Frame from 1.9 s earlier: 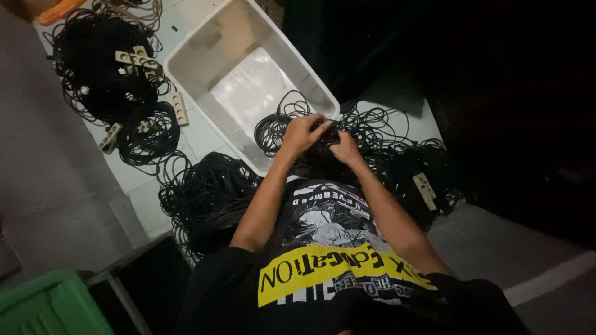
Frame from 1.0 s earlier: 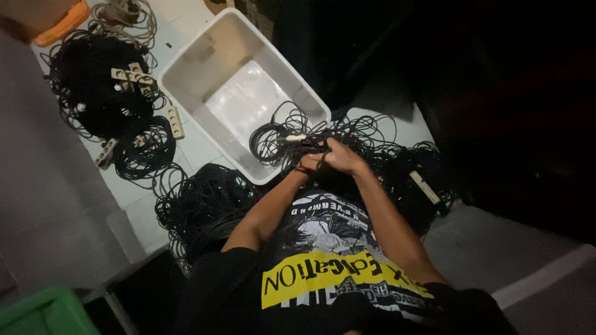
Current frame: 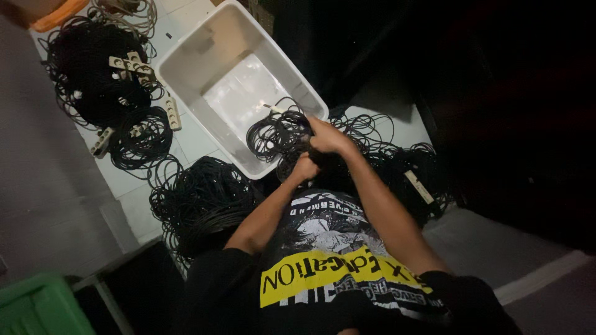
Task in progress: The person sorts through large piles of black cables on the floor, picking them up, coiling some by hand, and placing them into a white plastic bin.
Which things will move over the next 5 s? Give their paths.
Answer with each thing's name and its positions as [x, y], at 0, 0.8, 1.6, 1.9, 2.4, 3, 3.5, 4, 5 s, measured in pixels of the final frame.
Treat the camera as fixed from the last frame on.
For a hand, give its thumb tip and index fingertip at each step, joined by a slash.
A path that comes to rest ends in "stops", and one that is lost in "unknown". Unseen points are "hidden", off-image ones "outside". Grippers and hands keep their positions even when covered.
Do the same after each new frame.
tangled black cable bundle: [296, 138] [316, 129] [310, 128] [315, 126] [327, 125] [330, 120] [311, 113] [284, 112] [245, 98]
left hand: [323, 166]/[320, 164] [319, 145]/[321, 147] [320, 136]/[322, 140] [323, 129]/[318, 135] [320, 174]/[308, 146] [317, 155]/[312, 139] [302, 139]/[300, 133] [284, 140]/[283, 136] [240, 118]/[240, 116]
right hand: [310, 137]/[302, 114] [337, 158]/[342, 143] [335, 154]/[336, 143] [337, 152]/[340, 145] [350, 136]/[352, 138] [349, 134]/[355, 141] [334, 122]/[349, 133] [301, 128]/[308, 130] [245, 86]/[259, 89]

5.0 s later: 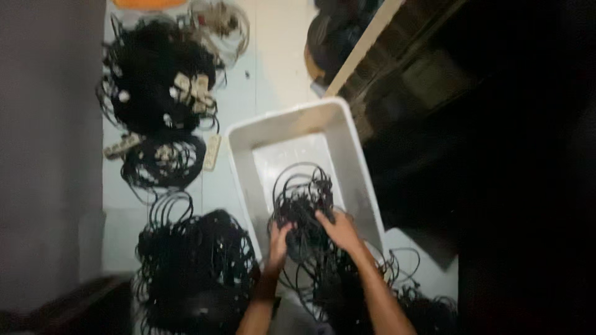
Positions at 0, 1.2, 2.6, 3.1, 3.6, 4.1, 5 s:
tangled black cable bundle: [304, 212] [322, 230] [336, 240] [342, 244] [339, 284] outside outside
left hand: [286, 225]/[285, 218] [315, 284]/[308, 280] [332, 298]/[335, 285] [339, 302]/[346, 290] outside/[369, 332] outside outside
right hand: [317, 214]/[327, 216] [332, 293]/[351, 286] [338, 303]/[338, 306] [331, 315]/[333, 318] outside outside outside

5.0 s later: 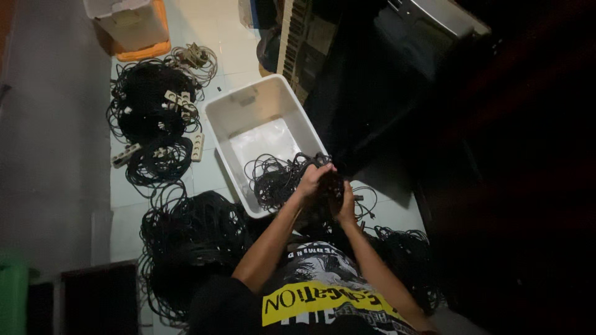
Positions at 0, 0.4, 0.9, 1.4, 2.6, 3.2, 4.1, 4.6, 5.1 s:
left hand: [328, 165]/[333, 173] [315, 155]/[327, 157] [306, 154]/[312, 156] [305, 178]/[310, 173] [320, 213]/[325, 202] [328, 207]/[330, 192] [330, 192]/[331, 191] [327, 197]/[329, 190] [319, 180]/[312, 181]
right hand: [346, 182]/[333, 179] [338, 193]/[337, 188] [330, 193]/[331, 184] [322, 191]/[327, 196] [314, 179]/[315, 177] [329, 159]/[328, 169] [340, 147]/[337, 157] [335, 144]/[332, 154] [322, 155]/[319, 147]

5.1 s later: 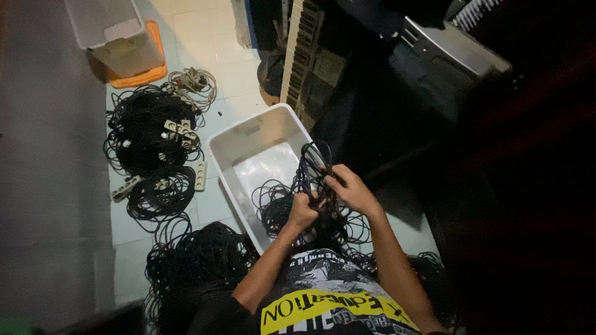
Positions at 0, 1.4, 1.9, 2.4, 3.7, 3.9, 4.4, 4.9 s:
tangled black cable bundle: [305, 197] [305, 201] [303, 203] [295, 201] [309, 210] [304, 210] [302, 203] [297, 196]
left hand: [324, 202]/[318, 204] [304, 178]/[295, 177] [315, 220]/[327, 205] [333, 224]/[339, 220] [311, 168]/[314, 180] [306, 151]/[308, 169] [282, 136]/[287, 142] [306, 182]/[304, 173]
right hand: [327, 179]/[324, 171] [328, 208]/[329, 212] [327, 200]/[330, 210] [306, 166]/[312, 184] [319, 168]/[314, 159] [313, 193]/[314, 177] [309, 181]/[310, 186] [283, 167]/[287, 169]

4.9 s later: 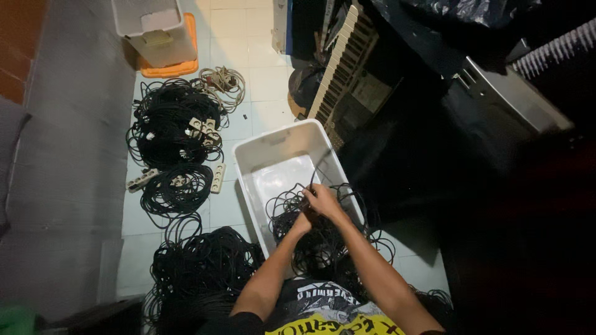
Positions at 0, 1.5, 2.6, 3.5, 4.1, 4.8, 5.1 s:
tangled black cable bundle: [313, 223] [312, 232] [315, 224] [316, 230] [324, 248] [337, 277] [332, 277]
left hand: [324, 210]/[324, 200] [316, 277]/[309, 258] [316, 262]/[314, 252] [305, 257]/[304, 272] [329, 256]/[334, 264] [343, 303]/[348, 250] [368, 306]/[373, 280]
right hand: [303, 191]/[307, 194] [314, 267]/[328, 258] [294, 240]/[298, 239] [310, 284]/[329, 269] [338, 291]/[341, 285] [364, 297]/[363, 291] [368, 296]/[370, 298]

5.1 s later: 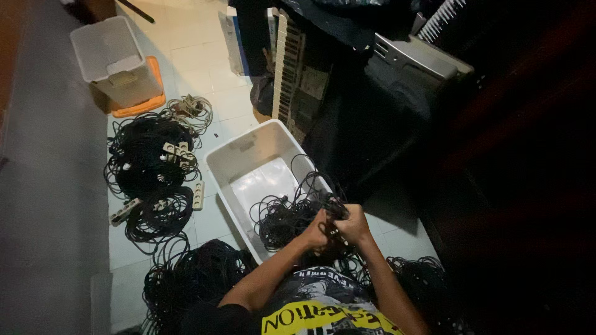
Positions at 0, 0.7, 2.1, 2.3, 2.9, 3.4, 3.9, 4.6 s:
tangled black cable bundle: [303, 216] [303, 217] [307, 206] [311, 201] [294, 193] [273, 192] [270, 197] [286, 212]
left hand: [340, 234]/[340, 213] [333, 217]/[334, 208] [333, 193]/[336, 202] [330, 183]/[337, 190] [289, 165]/[299, 170] [254, 162]/[266, 163] [254, 186]/[247, 187] [294, 229]/[292, 222]
right hand: [335, 220]/[337, 221] [327, 224]/[337, 191] [335, 236]/[341, 216] [337, 230]/[347, 215] [315, 209]/[324, 193] [278, 190]/[287, 177] [263, 191]/[277, 180] [291, 233]/[291, 223]

